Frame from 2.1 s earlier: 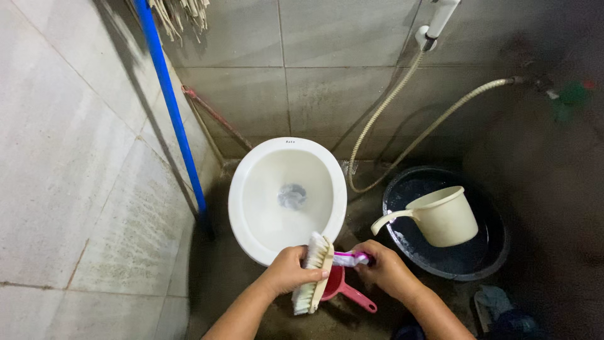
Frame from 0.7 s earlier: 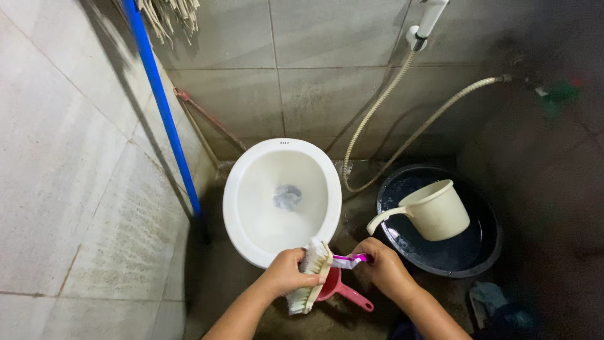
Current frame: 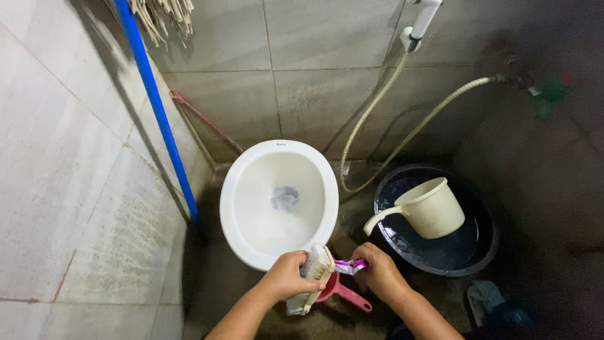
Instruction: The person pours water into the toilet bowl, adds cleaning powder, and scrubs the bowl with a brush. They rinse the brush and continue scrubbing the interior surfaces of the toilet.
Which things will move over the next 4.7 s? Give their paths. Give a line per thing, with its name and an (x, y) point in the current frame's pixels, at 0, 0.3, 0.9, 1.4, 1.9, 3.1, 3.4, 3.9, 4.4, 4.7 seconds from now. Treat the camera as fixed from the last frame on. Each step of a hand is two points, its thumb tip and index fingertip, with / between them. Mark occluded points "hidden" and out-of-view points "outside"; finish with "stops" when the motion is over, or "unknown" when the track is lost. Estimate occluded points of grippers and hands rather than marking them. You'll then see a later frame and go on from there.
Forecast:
cream scrub brush with white bristles: (312, 279) (316, 278) (330, 278) (376, 210) (482, 212) (395, 205) (341, 207) (291, 246) (275, 252) (276, 260)
pink cleaning powder sachet: (348, 266) (351, 266) (392, 242) (432, 218) outside outside outside hidden hidden hidden
red plastic dipper: (326, 285) (326, 285) (326, 285) (326, 285) (326, 285) (326, 285) (326, 285) (326, 285) (326, 285) (302, 272)
grey cleaning cloth: hidden hidden hidden hidden hidden outside outside (418, 285) (301, 276) (299, 269)
left hand: (320, 288)/(308, 274) (324, 286)/(313, 269) (338, 294)/(333, 270) (390, 211)/(379, 196) (510, 212)/(489, 203) (410, 199)/(401, 196) (355, 201)/(348, 195) (306, 238)/(298, 220) (284, 242)/(274, 234) (283, 251)/(272, 242)
right hand: (358, 272)/(354, 263) (361, 275)/(356, 264) (340, 284)/(335, 265) (434, 221)/(435, 210) (559, 337)/(558, 321) outside outside (463, 258)/(444, 250) (327, 275)/(319, 267) (331, 294)/(332, 278)

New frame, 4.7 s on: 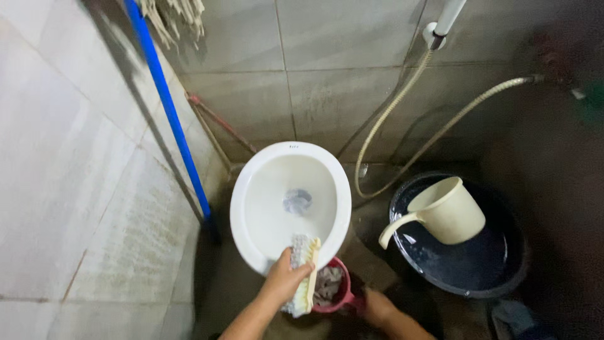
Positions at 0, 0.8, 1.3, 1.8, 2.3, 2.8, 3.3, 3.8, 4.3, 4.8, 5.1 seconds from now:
cream scrub brush with white bristles: (304, 275) (305, 297) (329, 308) (338, 295) stops
red plastic dipper: (327, 284) (374, 301) (344, 219) (339, 216) (344, 209) (339, 205) (347, 216) (346, 218) (346, 218) (346, 218) (350, 236)
grey cleaning cloth: (327, 285) (375, 302) (346, 227) (350, 220) (346, 214) (340, 208) (337, 217) (349, 219) (362, 222) (350, 227) (348, 243)
cream plastic dipper: (448, 212) (448, 212) (448, 212) (448, 212) (462, 212) (442, 222) (434, 169) (415, 158) (413, 164) (469, 219) (469, 223)
left hand: (311, 266)/(298, 254) (317, 304)/(309, 279) (325, 322)/(321, 311) (348, 264)/(355, 219) (369, 243)/(360, 221) (373, 243)/(359, 223) (365, 235)/(368, 226) (368, 218)/(369, 209) (348, 233)/(353, 214) (326, 224)/(317, 210) (330, 253)/(316, 220)
right hand: (357, 309)/(357, 292) (441, 304)/(425, 294) (389, 273)/(384, 254) (380, 250)/(377, 247) (423, 231)/(436, 229) (429, 249)/(430, 250) (443, 220)/(441, 223) (419, 220)/(427, 201) (415, 214)/(416, 212) (447, 223)/(440, 228) (420, 222)/(427, 211)

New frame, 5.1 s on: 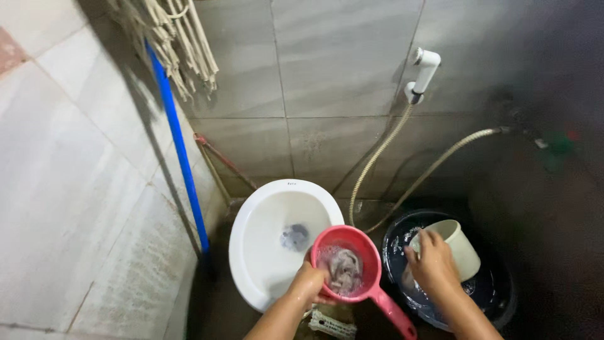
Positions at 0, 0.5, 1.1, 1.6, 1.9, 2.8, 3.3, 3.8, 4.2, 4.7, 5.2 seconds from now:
red plastic dipper: (345, 263) (326, 287) (304, 285) (314, 283) (312, 276) (306, 283) (316, 275) (286, 272) (217, 244) (216, 247) (211, 244)
grey cleaning cloth: (343, 270) hidden hidden hidden (287, 286) hidden hidden (282, 263) (328, 245) (265, 288) (279, 291)
cream plastic dipper: (451, 251) (434, 269) stops
left hand: (326, 279)/(314, 247) (303, 304)/(295, 269) (276, 285)/(272, 276) (312, 309)/(324, 306) (307, 311)/(316, 306) (278, 294)/(270, 274) (297, 289)/(307, 282) (261, 292)/(256, 267) (202, 271)/(200, 258) (200, 269)/(199, 260) (197, 266)/(197, 259)
right hand: (409, 251)/(416, 241) (311, 296)/(299, 285) (312, 282)/(305, 275) (303, 285)/(302, 275) (291, 292)/(282, 271) (323, 283)/(322, 261) (323, 293)/(327, 281) (298, 262)/(281, 246) (331, 248)/(329, 230) (271, 304)/(270, 284) (294, 295)/(290, 282)

